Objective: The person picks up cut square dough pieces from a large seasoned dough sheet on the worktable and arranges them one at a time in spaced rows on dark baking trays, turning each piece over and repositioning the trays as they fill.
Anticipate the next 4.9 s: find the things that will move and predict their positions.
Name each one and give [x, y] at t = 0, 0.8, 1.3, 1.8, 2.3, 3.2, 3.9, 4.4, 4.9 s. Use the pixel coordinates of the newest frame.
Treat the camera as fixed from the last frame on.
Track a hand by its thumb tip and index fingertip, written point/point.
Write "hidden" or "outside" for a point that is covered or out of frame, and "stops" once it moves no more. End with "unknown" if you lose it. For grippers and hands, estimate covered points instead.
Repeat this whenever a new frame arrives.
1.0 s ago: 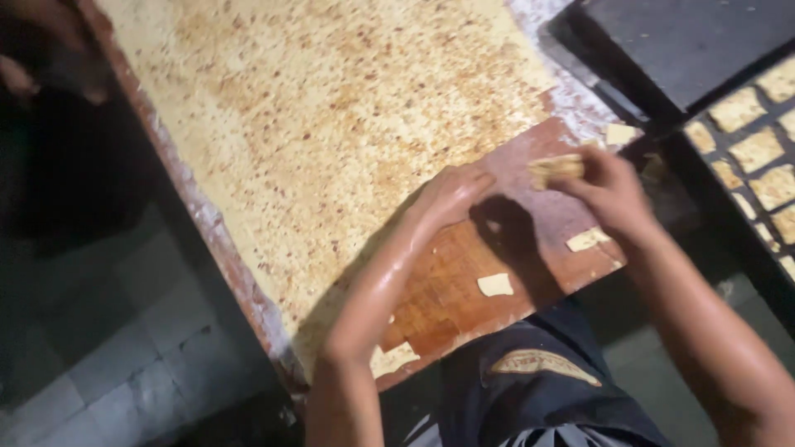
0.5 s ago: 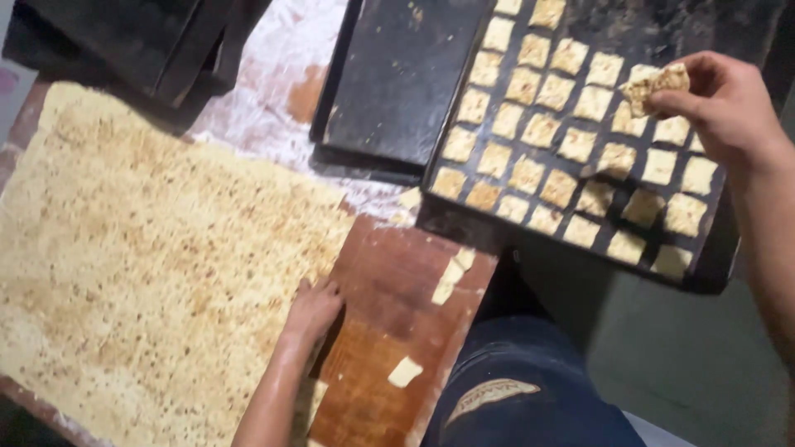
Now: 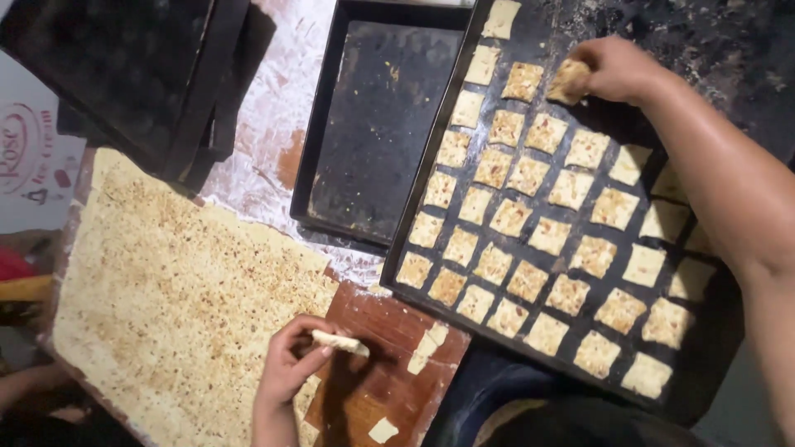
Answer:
seasoned dough square: [568, 82] [560, 89] [582, 92] hidden hidden [587, 29] stops
seasoned dough square: [339, 343] [605, 125] [598, 120] hidden hidden outside stops
seasoned dough square: hidden hidden hidden hidden [354, 339] [757, 63] [739, 78] [736, 91] hidden
seasoned dough square: hidden hidden hidden hidden hidden outside [720, 46] [721, 66] hidden
left hand: [332, 348]/[333, 334] [616, 111]/[634, 62] [583, 88]/[597, 61] [319, 401]/[311, 396] [335, 431]/[335, 408] outside/[314, 434] [716, 59]/[748, 15] [713, 65]/[749, 37] [389, 349]/[375, 333]
right hand: [570, 92]/[572, 62] [640, 86]/[641, 69] [607, 130]/[611, 87] unknown

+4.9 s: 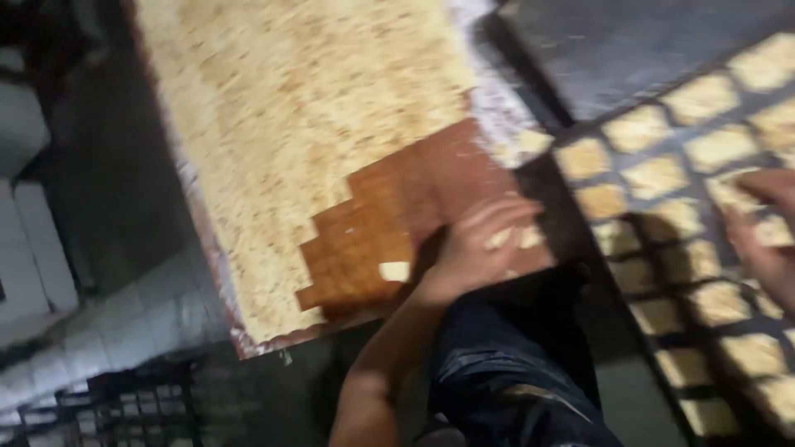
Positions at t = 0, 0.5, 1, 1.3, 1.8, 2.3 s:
seasoned dough square: hidden [376, 170] [352, 158] [444, 100] outside outside
seasoned dough square: hidden hidden hidden hidden [341, 174] [760, 211]
left hand: [533, 235]/[538, 218] [328, 272]/[326, 258] [338, 205]/[347, 187] [335, 203]/[340, 199] [341, 179]/[347, 167] [763, 224]/outside

